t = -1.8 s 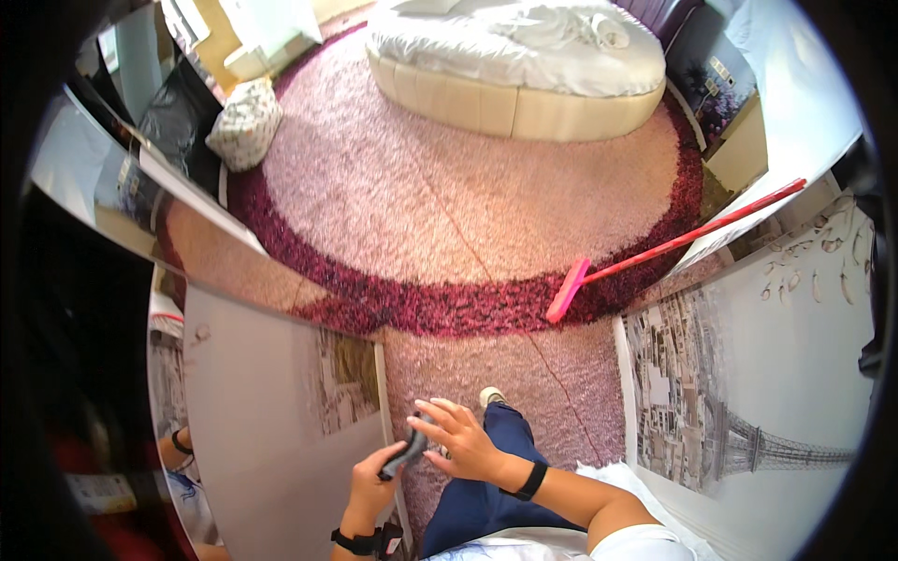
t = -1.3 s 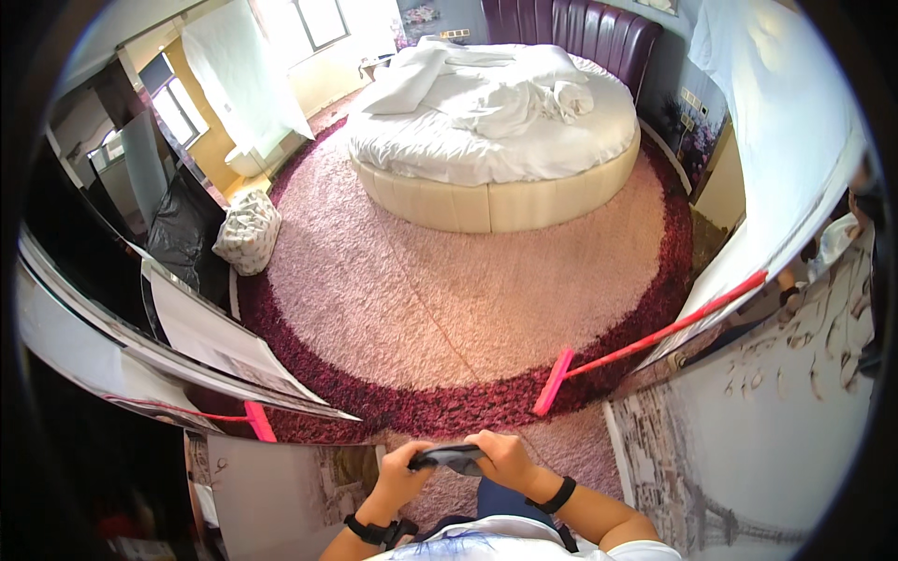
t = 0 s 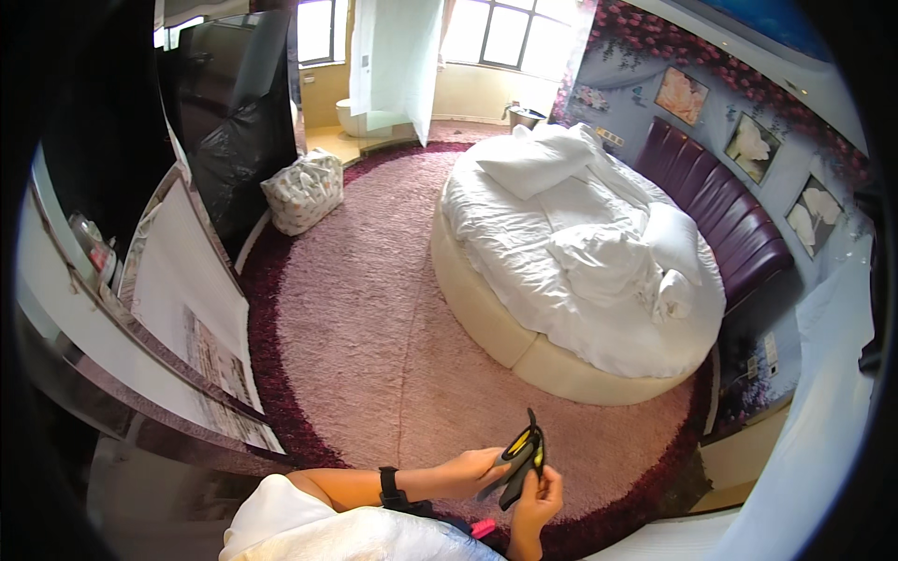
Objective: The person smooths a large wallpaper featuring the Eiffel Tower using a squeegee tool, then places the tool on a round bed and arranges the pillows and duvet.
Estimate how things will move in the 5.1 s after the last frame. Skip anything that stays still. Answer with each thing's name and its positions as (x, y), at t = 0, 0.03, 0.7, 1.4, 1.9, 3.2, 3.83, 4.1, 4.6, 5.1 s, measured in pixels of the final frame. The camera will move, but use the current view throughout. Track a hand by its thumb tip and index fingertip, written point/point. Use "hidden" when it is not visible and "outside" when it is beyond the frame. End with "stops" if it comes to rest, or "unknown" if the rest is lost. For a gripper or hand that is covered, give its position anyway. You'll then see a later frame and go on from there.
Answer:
folded gray cloth with black trim: (519, 459) (520, 452) (410, 350) (422, 310) (350, 316) (437, 304) (466, 330) (498, 343) (596, 383) (642, 425)
left hand: (507, 470)/(517, 457) (504, 463)/(513, 450) (413, 370)/(415, 370) (420, 312)/(412, 309) (326, 332)/(320, 330) (425, 306)/(428, 296) (462, 323)/(467, 313) (502, 336)/(507, 326) (587, 383)/(591, 371) (635, 417)/(638, 408)
right hand: (529, 472)/(534, 468) (526, 465)/(532, 460) (411, 377)/(406, 359) (424, 302)/(428, 288) (365, 300)/(367, 294) (440, 298)/(448, 297) (471, 330)/(478, 321) (500, 344)/(508, 340) (607, 381)/(613, 377) (654, 424)/(657, 427)

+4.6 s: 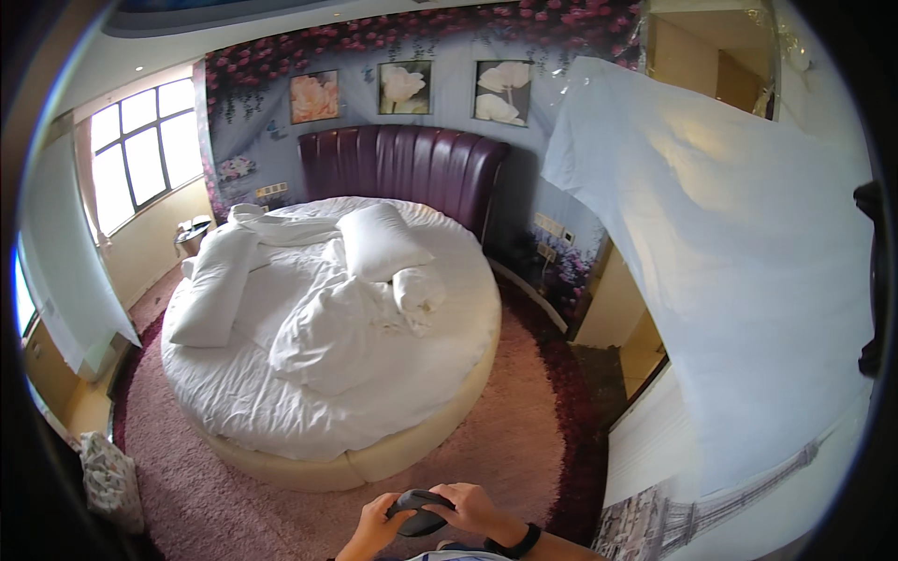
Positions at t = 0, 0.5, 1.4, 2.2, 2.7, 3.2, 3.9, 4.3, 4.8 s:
folded gray cloth with black trim: (421, 511) (507, 482) (525, 401) (618, 453) (674, 522) (685, 534) (697, 534) (674, 552) (684, 557)
left hand: (414, 513)/(407, 498) (492, 484)/(486, 469) (513, 398)/(510, 386) (603, 442)/(610, 434) (667, 506)/(674, 502) (677, 529)/(686, 528) (682, 531)/(689, 533) (661, 549)/(673, 547) (667, 557)/(681, 554)
right hand: (426, 507)/(428, 492) (516, 472)/(522, 466) (540, 406)/(547, 398) (626, 471)/(634, 462) (671, 545)/(683, 540) (681, 555)/(688, 549) (683, 537)/(694, 542) (664, 553)/(674, 554) outside

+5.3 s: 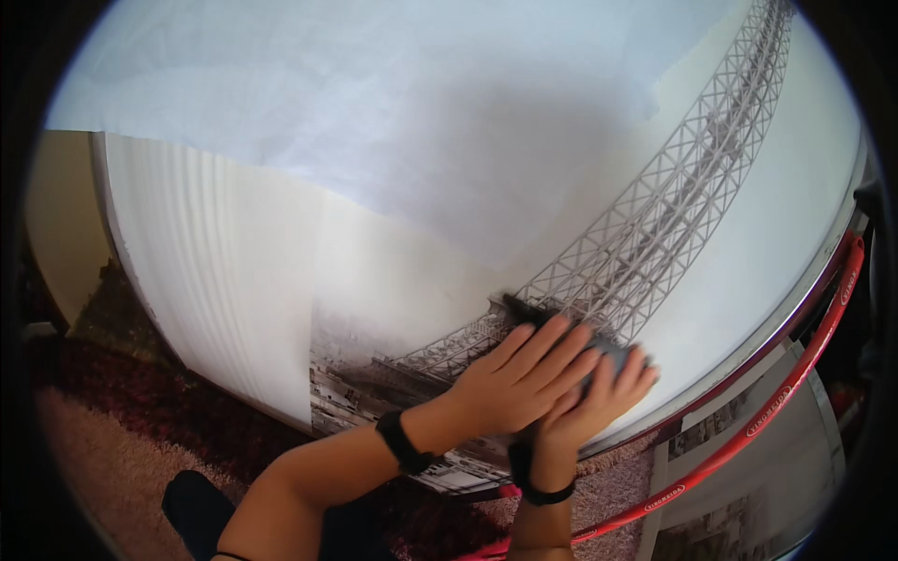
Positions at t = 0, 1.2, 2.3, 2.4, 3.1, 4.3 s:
folded gray cloth with black trim: (582, 344) (549, 355) (603, 391) (597, 398) (535, 400) (487, 356)
left hand: (568, 387)/(587, 349) (533, 392)/(546, 357) (577, 426)/(604, 397) (567, 430)/(592, 405) (514, 425)/(527, 400) (465, 380)/(474, 359)
right hand: (574, 380)/(600, 353) (540, 385)/(564, 360) (594, 409)/(633, 389) (582, 415)/(621, 397) (521, 415)/(554, 396) (470, 383)/(494, 359)

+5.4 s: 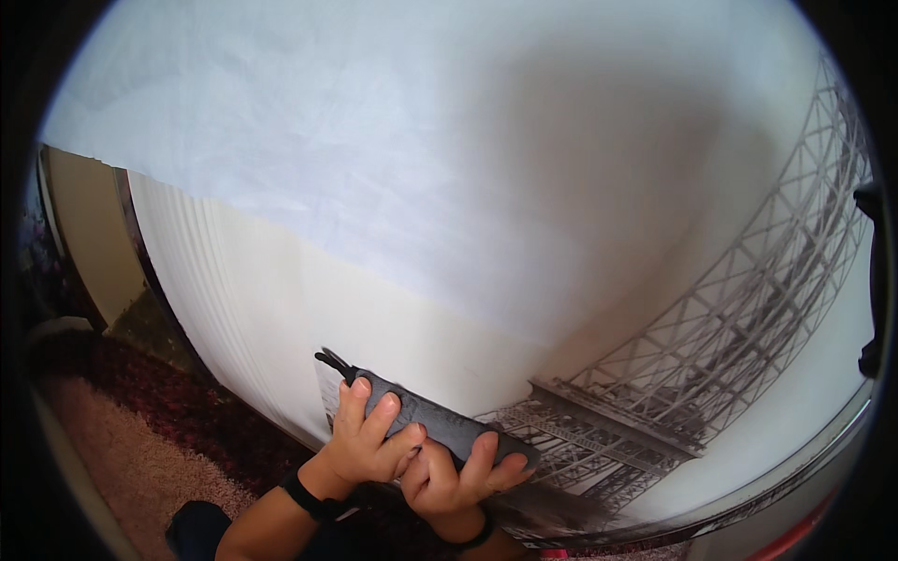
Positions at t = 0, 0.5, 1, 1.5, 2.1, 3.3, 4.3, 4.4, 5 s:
folded gray cloth with black trim: (438, 425) (454, 402) (451, 429) (443, 406) (424, 415) (366, 324) (287, 288) (277, 261) (265, 285)
left hand: (416, 448)/(425, 424) (432, 419)/(445, 389) (424, 444)/(436, 416) (415, 429)/(433, 397) (403, 437)/(417, 410) (350, 360)/(357, 326) (278, 318)/(277, 278) (273, 286)/(269, 238) (259, 315)/(253, 272)
right hand: (410, 452)/(428, 441) (426, 435)/(446, 419) (432, 443)/(447, 431) (426, 432)/(447, 411) (417, 435)/(428, 414) (351, 347)/(361, 313) (265, 310)/(271, 272) (257, 281)/(267, 238) (253, 308)/(252, 276)

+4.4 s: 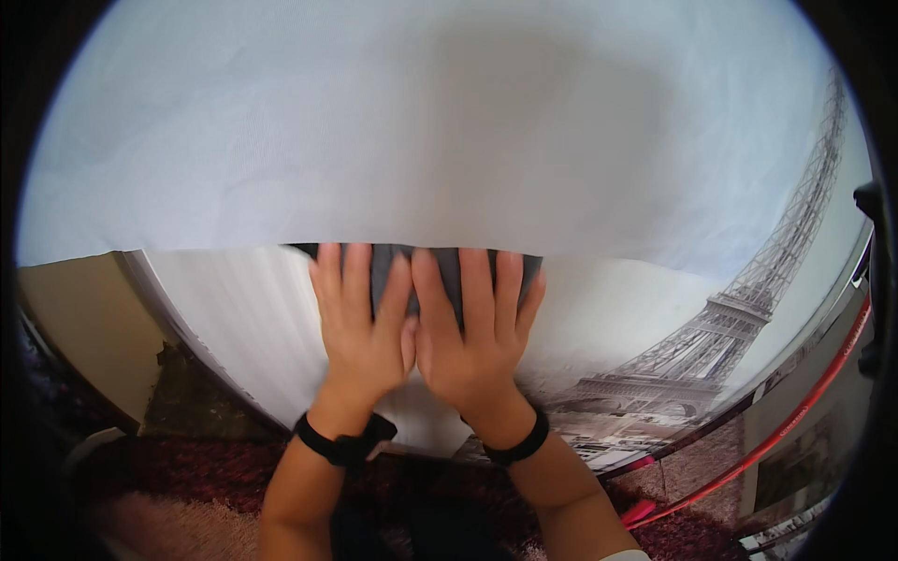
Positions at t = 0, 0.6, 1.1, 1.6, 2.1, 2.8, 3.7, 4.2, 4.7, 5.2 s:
folded gray cloth with black trim: (427, 280) (394, 311) (376, 354) (336, 340) (266, 262) (233, 279) (299, 387) (290, 330) (358, 381) (403, 423)
left hand: (412, 309)/(401, 259) (390, 345)/(368, 303) (377, 375)/(355, 343) (341, 363)/(312, 329) (269, 300)/(240, 254) (253, 312)/(213, 279) (329, 391)/(290, 379) (322, 356)/(267, 337) (375, 400)/(336, 378) (414, 435)/(391, 417)
right hand: (419, 310)/(419, 259) (392, 341)/(382, 307) (371, 373)/(360, 343) (339, 361)/(324, 336) (264, 305)/(249, 264) (236, 316)/(219, 285) (306, 408)/(277, 391) (289, 365)/(272, 342) (364, 400)/(347, 382) (411, 431)/(397, 421)

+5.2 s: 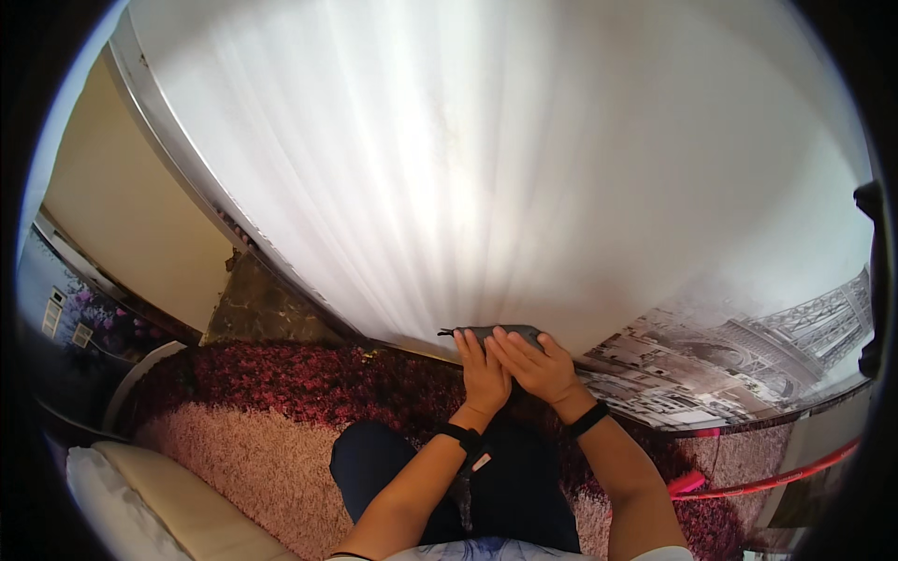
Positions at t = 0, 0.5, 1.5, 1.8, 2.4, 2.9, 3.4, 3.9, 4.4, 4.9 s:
folded gray cloth with black trim: (500, 339) (594, 272) (574, 363) (656, 324) (624, 378) (667, 368) (717, 370) (687, 394) (714, 402) (713, 393)
left hand: (508, 354)/(487, 331) (583, 309)/(579, 273) (551, 369)/(560, 359) (614, 347)/(634, 331) (597, 381)/(621, 376) (644, 382)/(666, 375) (690, 383)/(705, 373) (669, 401)/(691, 395) (693, 410)/(715, 401) (690, 408)/(712, 396)
right hand: (509, 350)/(495, 336) (601, 299)/(596, 275) (585, 372)/(582, 359) (667, 348)/(674, 327) (636, 388)/(641, 376) (673, 383)/(688, 371) (721, 383)/(738, 371) (690, 400)/(705, 391) (716, 409)/(727, 403) (714, 404)/(725, 402)

